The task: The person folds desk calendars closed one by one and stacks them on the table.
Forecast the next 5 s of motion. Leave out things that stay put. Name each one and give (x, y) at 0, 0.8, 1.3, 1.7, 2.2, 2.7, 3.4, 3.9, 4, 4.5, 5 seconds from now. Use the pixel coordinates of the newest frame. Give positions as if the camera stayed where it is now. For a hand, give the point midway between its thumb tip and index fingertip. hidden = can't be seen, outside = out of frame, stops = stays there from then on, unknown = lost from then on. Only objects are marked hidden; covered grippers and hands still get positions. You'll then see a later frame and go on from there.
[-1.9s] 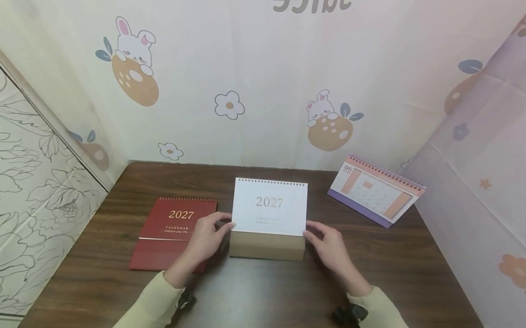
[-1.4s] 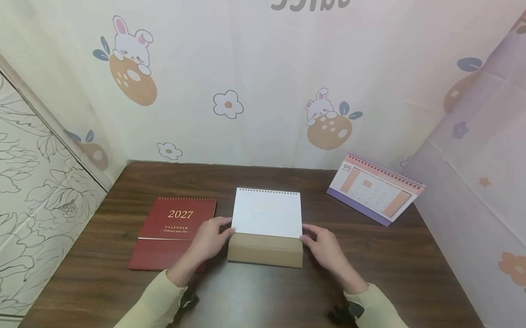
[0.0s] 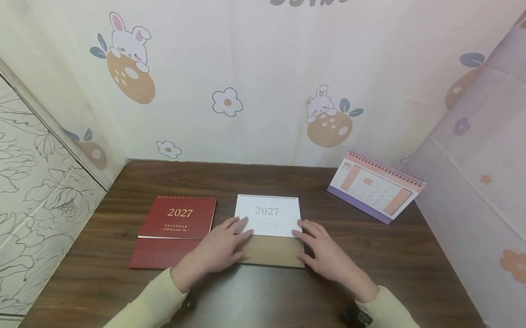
white desk calendar with tan base: (267, 230) (267, 228) (267, 228) (268, 228) (268, 227) (269, 226) (263, 230) (237, 229) (229, 229) (194, 232) (182, 229)
left hand: (259, 245) (264, 247) (261, 245) (244, 228) (243, 226) (243, 221) (235, 221) (209, 218) (203, 218) (172, 220) (160, 218)
right hand: (303, 246) (297, 247) (300, 247) (308, 239) (307, 239) (308, 239) (306, 227) (279, 225) (271, 224) (234, 227) (223, 222)

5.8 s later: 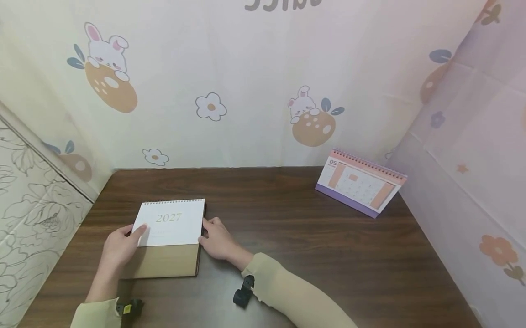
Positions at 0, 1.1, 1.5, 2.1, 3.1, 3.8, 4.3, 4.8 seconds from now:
purple desk calendar: (360, 184) (360, 184) (360, 184) (360, 184) (362, 189) (363, 195) (365, 190) (367, 189)
left hand: (143, 226) (247, 204) (285, 192) (328, 167) (345, 158) (347, 156) (347, 151) (343, 154)
right hand: (208, 228) (260, 214) (318, 204) (411, 198) (412, 197) (424, 193) (424, 186) (424, 191)

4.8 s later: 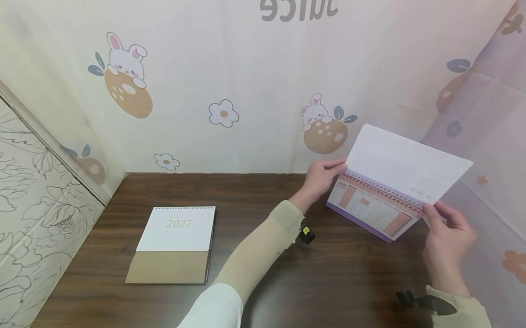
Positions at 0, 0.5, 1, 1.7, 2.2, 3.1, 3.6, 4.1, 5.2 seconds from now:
purple desk calendar: (381, 198) (380, 202) (376, 205) (373, 207) (374, 206) (375, 206) (360, 198) (322, 194) (273, 212)
left hand: (357, 162) (355, 166) (352, 170) (351, 177) (352, 176) (350, 177) (336, 170) (295, 173) (247, 201)
right hand: (442, 202) (440, 207) (438, 212) (432, 215) (427, 215) (423, 217) (408, 206) (368, 197) (317, 207)

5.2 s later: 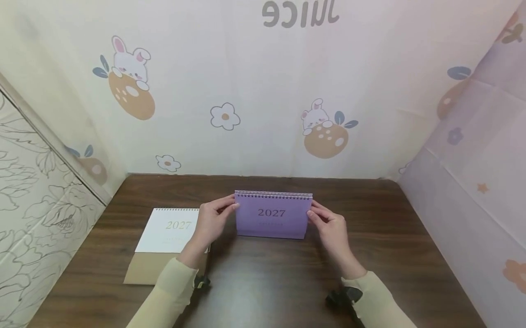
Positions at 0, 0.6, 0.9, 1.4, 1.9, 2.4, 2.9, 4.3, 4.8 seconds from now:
purple desk calendar: (272, 215) (272, 215) (273, 216) (275, 214) (273, 208) (272, 226) (272, 230) stops
left hand: (246, 203) (247, 222) (247, 224) (246, 220) (247, 206) (250, 215) (249, 219) (272, 248) unknown
right hand: (316, 211) (312, 229) (313, 231) (317, 227) (315, 214) (312, 224) (312, 227) (295, 249) (294, 254)

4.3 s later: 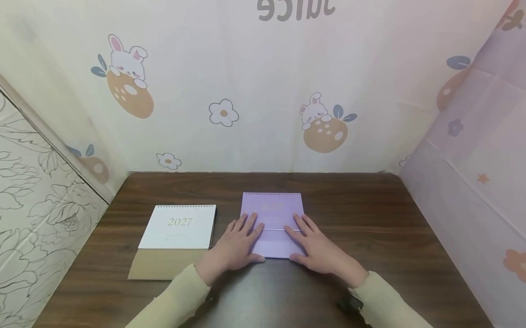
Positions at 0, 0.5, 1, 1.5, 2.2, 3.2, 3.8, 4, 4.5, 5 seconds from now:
purple desk calendar: (273, 225) (273, 226) (272, 227) (272, 225) (274, 227) (263, 225) (228, 230) (212, 232) (183, 237) (177, 242)
right hand: (295, 243) (294, 248) (294, 248) (293, 248) (312, 236) (305, 230) (271, 228) (254, 230) (223, 235) (217, 238)

